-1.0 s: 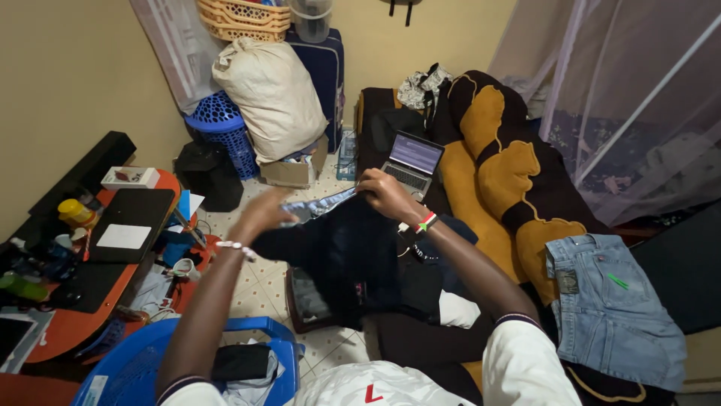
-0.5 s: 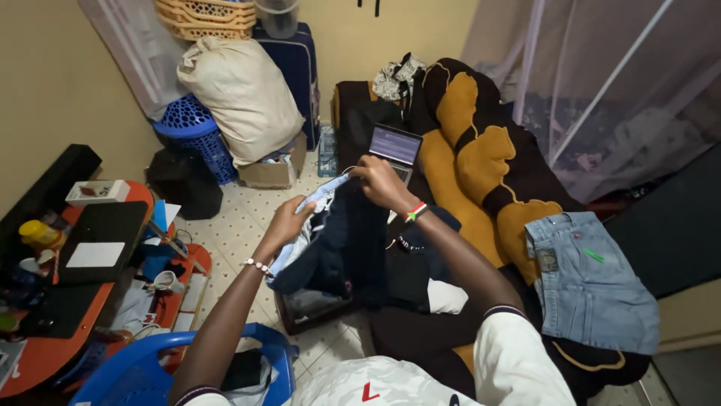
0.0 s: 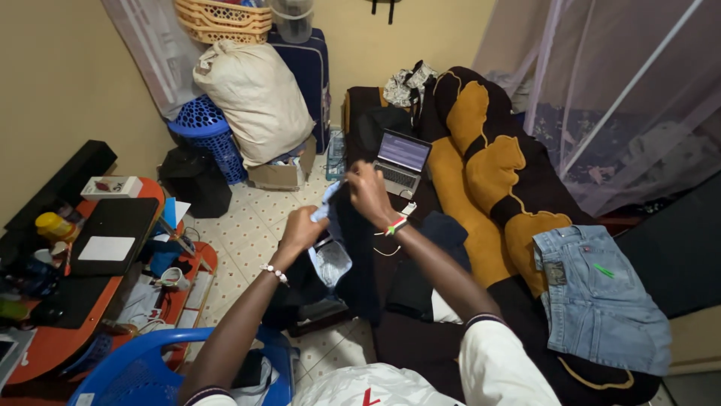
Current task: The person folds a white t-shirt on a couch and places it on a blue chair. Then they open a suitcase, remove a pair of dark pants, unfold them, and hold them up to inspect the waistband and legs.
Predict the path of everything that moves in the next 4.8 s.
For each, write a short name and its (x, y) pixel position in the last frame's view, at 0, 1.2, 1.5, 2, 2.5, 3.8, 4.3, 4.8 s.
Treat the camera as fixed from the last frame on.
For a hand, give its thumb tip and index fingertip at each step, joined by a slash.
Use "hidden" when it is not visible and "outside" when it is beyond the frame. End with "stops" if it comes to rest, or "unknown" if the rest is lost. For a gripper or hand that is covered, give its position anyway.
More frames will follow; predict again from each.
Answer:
dark navy pants with light blue waistband lining: (338, 254) (314, 230) (318, 247) (324, 257) (328, 267) (318, 265) (316, 253) (314, 247)
left hand: (327, 218)/(320, 213) (284, 201)/(289, 209) (284, 211)/(286, 217) (310, 217)/(310, 227) (305, 218)/(318, 228) (310, 221)/(303, 219) (255, 237)/(254, 232) (245, 212)/(240, 208)
right hand: (353, 188)/(345, 181) (338, 199)/(335, 190) (335, 212)/(334, 209) (317, 214)/(321, 218) (315, 227)/(313, 223) (343, 238)/(333, 219) (378, 201)/(367, 195) (378, 204)/(386, 200)

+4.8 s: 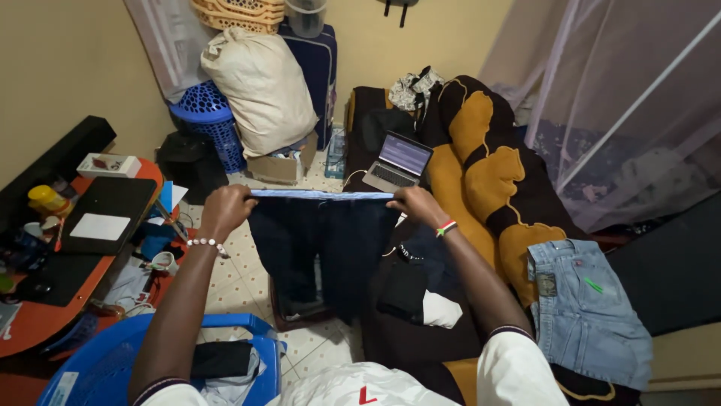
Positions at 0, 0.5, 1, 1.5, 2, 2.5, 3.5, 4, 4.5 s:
dark navy pants with light blue waistband lining: (321, 242) (320, 227) (321, 228) (319, 234) (314, 231) (328, 230) (316, 228) (313, 227) (321, 243)
left hand: (255, 202)/(250, 198) (251, 185)/(243, 169) (243, 184)/(243, 194) (238, 184)/(240, 197) (235, 180)/(236, 198) (267, 194)/(266, 195) (252, 173)/(253, 177) (241, 179)/(242, 179) (239, 206)/(242, 200)
right hand: (387, 206)/(396, 202) (399, 181)/(399, 177) (398, 173)/(393, 174) (397, 170)/(391, 171) (390, 176)/(386, 180) (401, 168)/(398, 171) (394, 194)/(391, 189) (388, 174)/(387, 177) (412, 194)/(409, 195)

